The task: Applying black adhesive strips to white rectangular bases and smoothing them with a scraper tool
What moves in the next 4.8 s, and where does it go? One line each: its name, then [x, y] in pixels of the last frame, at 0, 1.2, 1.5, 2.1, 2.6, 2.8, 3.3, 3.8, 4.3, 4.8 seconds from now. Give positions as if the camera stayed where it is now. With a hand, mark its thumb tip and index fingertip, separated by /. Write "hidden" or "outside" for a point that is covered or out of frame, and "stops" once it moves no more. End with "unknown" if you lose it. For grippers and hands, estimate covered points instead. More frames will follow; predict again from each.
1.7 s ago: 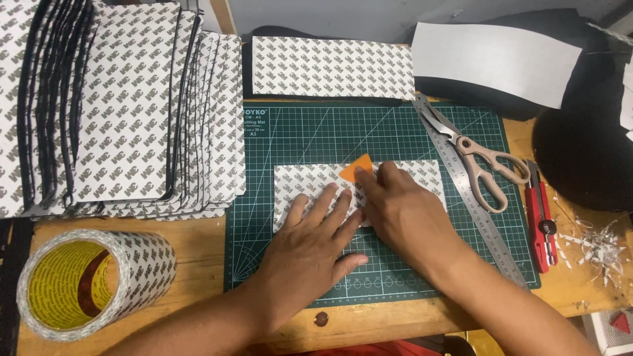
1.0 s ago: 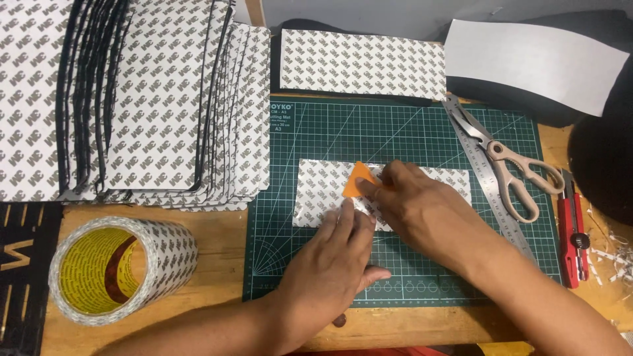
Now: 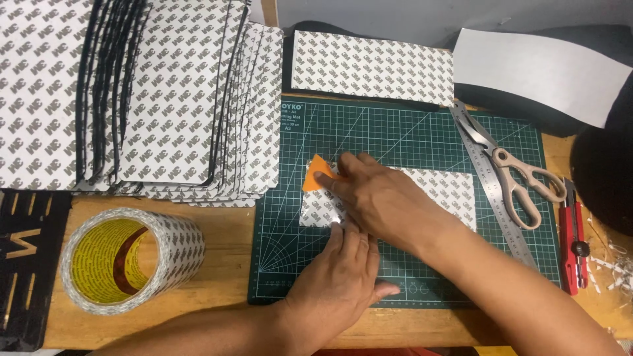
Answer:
orange plastic scraper: [326, 175] [379, 211] [430, 221] [491, 236] [539, 211] [548, 206] [545, 198] [565, 196] [565, 196] [554, 203]
black strip with white printed adhesive backing: [389, 198] [390, 197] [388, 199] [388, 199] [391, 199] [393, 199] [395, 204] [411, 210] [401, 211] [404, 212]
left hand: [399, 288]/[361, 232] [325, 224]/[332, 207] [321, 225]/[326, 222] [321, 224]/[327, 215] [352, 205]/[343, 177] [359, 209]/[347, 159] [354, 201]/[354, 158] [361, 208]/[365, 193] [355, 230]/[362, 239] [372, 252]/[375, 222]
right hand: [337, 202]/[318, 176] [415, 229]/[369, 207] [465, 241]/[418, 218] [512, 267]/[482, 238] [545, 251]/[537, 209] [547, 230]/[564, 195] [536, 217]/[545, 196] [462, 214]/[478, 145] [475, 246]/[469, 223] [526, 228]/[546, 206]

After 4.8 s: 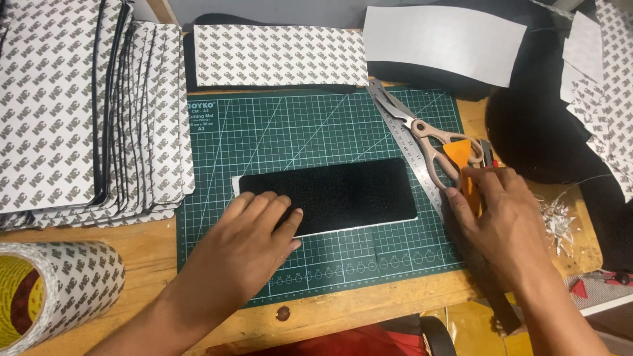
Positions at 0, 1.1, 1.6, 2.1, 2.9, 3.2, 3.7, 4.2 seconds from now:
orange plastic scraper: [464, 166] [344, 200] [291, 180] [278, 176] [413, 207] [418, 212] [275, 173] [286, 187]
black strip with white printed adhesive backing: [326, 198] [334, 198] [333, 196] [332, 197] [340, 202] [338, 199] [331, 195] [329, 193]
left hand: [300, 243]/[300, 212] [332, 282]/[314, 225] [333, 285]/[306, 224] [334, 284]/[308, 219] [332, 274]/[316, 223] [323, 260]/[308, 212] [264, 197]/[264, 156] [268, 204]/[281, 173]
right hand: [451, 194]/[467, 171] [367, 233]/[349, 193] [319, 207]/[300, 173] [306, 199]/[284, 170] [436, 236]/[414, 203] [446, 249]/[425, 205] [298, 201]/[276, 165] [336, 202]/[296, 188]

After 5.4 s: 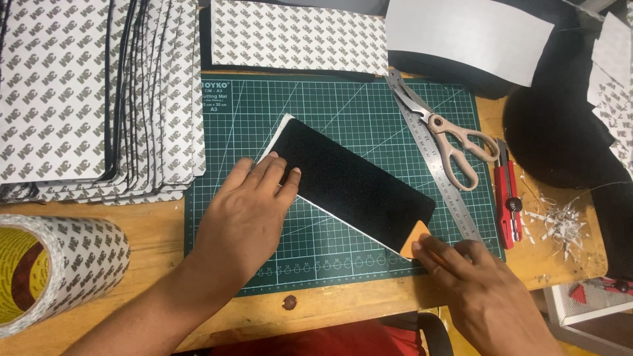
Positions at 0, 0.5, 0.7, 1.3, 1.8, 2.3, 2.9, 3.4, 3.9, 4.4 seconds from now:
orange plastic scraper: [422, 245] [427, 241] [391, 201] [311, 144] [298, 123] [295, 120] [284, 140] [271, 137] stops
black strip with white printed adhesive backing: [346, 186] [334, 184] [332, 184] [327, 186] [327, 185] [325, 185] [323, 184] [322, 184] [321, 185] [315, 186]
left hand: [267, 197]/[296, 172] [283, 187]/[285, 157] [312, 212]/[309, 175] [348, 257]/[331, 201] [346, 260]/[330, 202] [345, 261]/[331, 200] [343, 263]/[333, 201] [340, 263]/[331, 204] [295, 212]/[286, 224] [261, 153]/[257, 119]
right hand: [465, 285]/[418, 242] [451, 284]/[426, 242] [405, 246]/[388, 199] [323, 181]/[306, 144] [316, 149]/[294, 123] [306, 144]/[291, 120] [302, 165]/[278, 143] [283, 159]/[262, 137] [289, 166]/[263, 142] [281, 168]/[265, 143]

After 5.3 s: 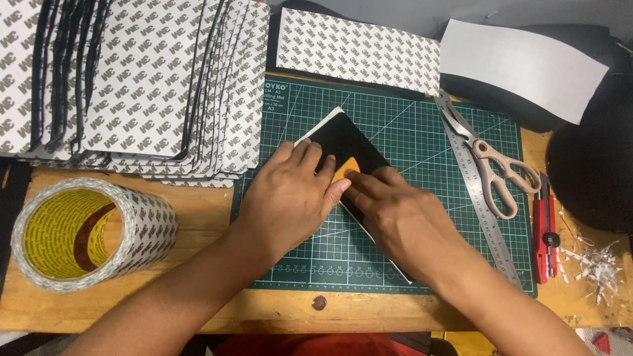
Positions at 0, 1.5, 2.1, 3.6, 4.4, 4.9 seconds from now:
orange plastic scraper: [349, 172] [525, 256] [412, 152] [513, 200] [557, 204] [557, 204]
black strip with white printed adhesive backing: [365, 193] [375, 190] [374, 191] stops
left hand: [350, 182]/[330, 154] [367, 198]/[350, 144] [372, 200]/[366, 128] [387, 250]/[393, 195] [383, 243]/[386, 197] [383, 241]/[387, 196]
right hand: [368, 207]/[345, 188] [458, 294]/[442, 257] [397, 177]/[377, 151] [480, 226]/[471, 189] [454, 250]/[461, 215] [428, 251]/[437, 230]

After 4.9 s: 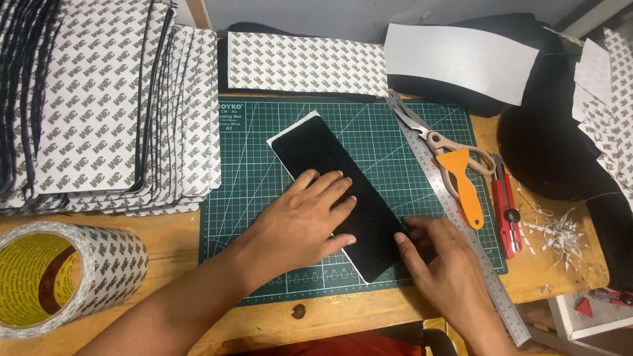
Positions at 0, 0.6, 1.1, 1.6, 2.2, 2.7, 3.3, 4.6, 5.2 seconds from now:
black strip with white printed adhesive backing: [343, 197] [342, 199] [333, 211] [320, 226] [310, 228] [309, 212] [326, 189] [329, 194] [328, 200]
left hand: [354, 240]/[353, 196] [355, 238]/[355, 196] [349, 229]/[362, 193] [350, 244]/[357, 189] [339, 211]/[329, 205] [322, 187]/[313, 191] [304, 157]/[305, 155] [301, 164]/[283, 166] [291, 140]/[280, 159]
right hand: [399, 243]/[406, 222] [393, 235]/[401, 231] [406, 244]/[417, 225] [412, 244]/[423, 220] [411, 236]/[429, 186] [393, 183]/[402, 142] [407, 119]/[386, 112] [369, 153]/[370, 147] [454, 191]/[461, 176]

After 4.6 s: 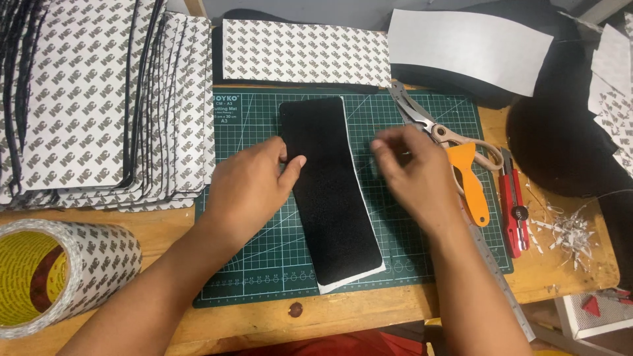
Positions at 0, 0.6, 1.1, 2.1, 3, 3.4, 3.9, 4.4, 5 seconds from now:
orange plastic scraper: [469, 180] [464, 175] [463, 178] [297, 130] [298, 160] [309, 194] [334, 237] [268, 191] [313, 253]
left hand: [300, 158]/[282, 161] [289, 134]/[278, 154] [287, 145]/[285, 130] [303, 172]/[296, 144] [307, 171]/[298, 144] [308, 166]/[299, 141] [272, 164]/[301, 144] [272, 163]/[301, 142] [315, 177]/[300, 145]
right hand: [371, 148]/[373, 141] [460, 187]/[468, 171] [467, 190]/[469, 168] [330, 153]/[319, 129] [344, 190]/[323, 165] [346, 224]/[332, 190] [364, 281]/[348, 235] [318, 212]/[302, 179] [350, 295]/[321, 259]

